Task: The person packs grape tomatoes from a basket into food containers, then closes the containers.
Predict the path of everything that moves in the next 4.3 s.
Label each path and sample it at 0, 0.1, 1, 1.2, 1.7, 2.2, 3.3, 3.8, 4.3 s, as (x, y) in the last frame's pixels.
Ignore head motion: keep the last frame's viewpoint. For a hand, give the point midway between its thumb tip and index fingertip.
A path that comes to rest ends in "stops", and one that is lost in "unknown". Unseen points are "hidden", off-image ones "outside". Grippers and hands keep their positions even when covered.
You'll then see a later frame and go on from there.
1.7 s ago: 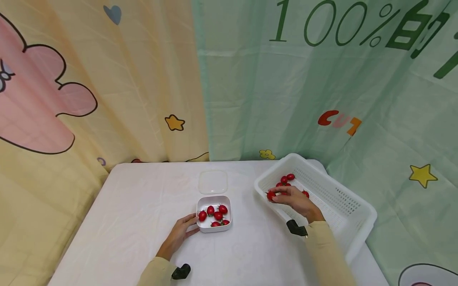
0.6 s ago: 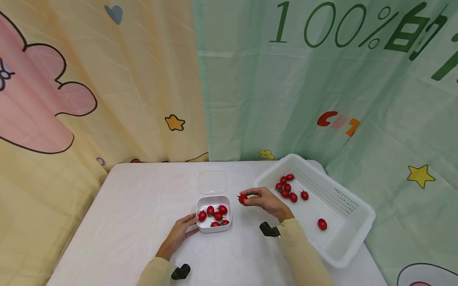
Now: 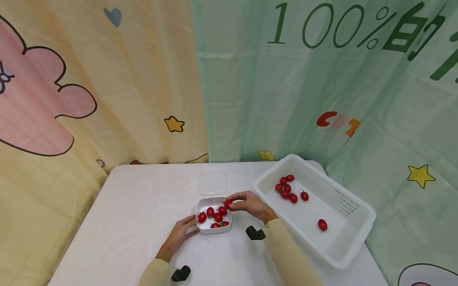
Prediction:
red grape tomato: (228, 204) (226, 205) (212, 214) (211, 215) (203, 224) stops
right hand: (225, 204) (223, 205) (210, 216) (210, 215) (220, 208) (237, 199) (273, 191) (292, 195) (302, 200)

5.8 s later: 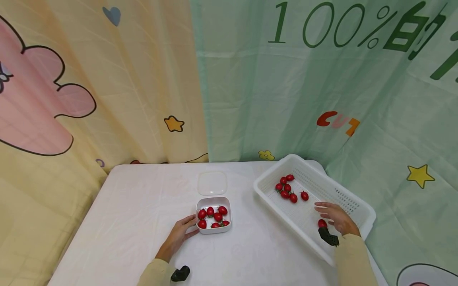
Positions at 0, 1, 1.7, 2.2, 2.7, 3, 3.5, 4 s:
red grape tomato: (322, 224) (311, 224) (296, 222) (294, 220) (291, 217) (290, 215) (286, 211) (283, 207)
right hand: (315, 207) (306, 216) (294, 221) (289, 221) (287, 218) (285, 215) (284, 211) (282, 208)

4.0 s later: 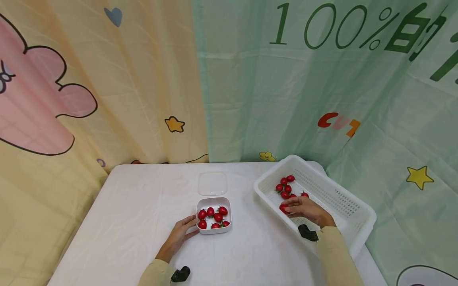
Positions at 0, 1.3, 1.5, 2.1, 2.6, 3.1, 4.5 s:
red grape tomato: (284, 208) (269, 199) (264, 199) (245, 203) (230, 206) (219, 209) (211, 218)
right hand: (283, 209) (267, 198) (262, 199) (243, 202) (228, 206) (216, 210) (243, 192)

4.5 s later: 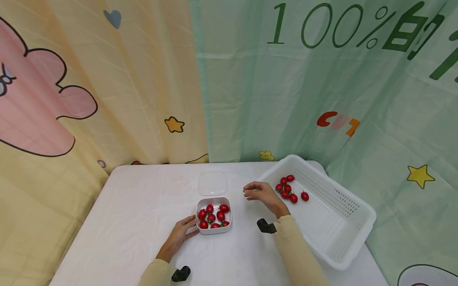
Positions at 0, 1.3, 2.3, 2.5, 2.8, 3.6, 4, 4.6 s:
red grape tomato: (285, 195) hidden (284, 196) (281, 197) (279, 201) (277, 204) (276, 202) (274, 199)
right hand: (243, 191) (276, 187) (284, 192) (282, 194) (279, 198) (274, 206) (274, 204) (272, 201)

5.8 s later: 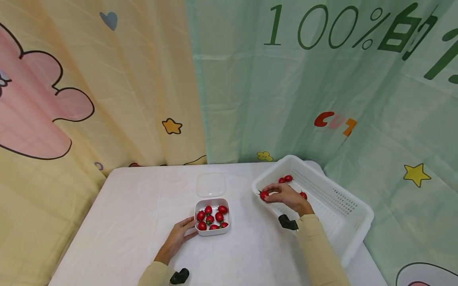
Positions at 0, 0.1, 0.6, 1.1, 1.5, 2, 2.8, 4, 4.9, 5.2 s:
red grape tomato: (264, 195) (263, 195) (251, 197) (233, 200) (224, 200) (218, 204) (215, 210) stops
right hand: (263, 196) (261, 195) (249, 196) (231, 200) (221, 200) (216, 204) (219, 200) (251, 183) (274, 180) (278, 181)

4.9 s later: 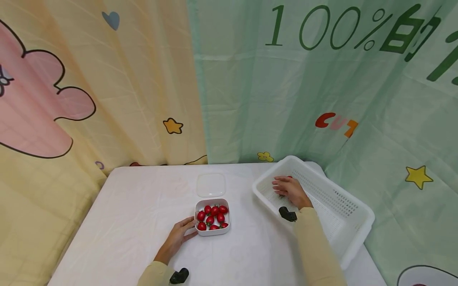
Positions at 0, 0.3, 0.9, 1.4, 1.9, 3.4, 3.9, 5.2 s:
red grape tomato: (282, 192) (282, 192) (282, 192) (283, 193) (271, 192) (265, 196) (264, 195) (258, 188)
right hand: (275, 180) (279, 182) (282, 186) (282, 189) (275, 193) (265, 194) (264, 193) (257, 188)

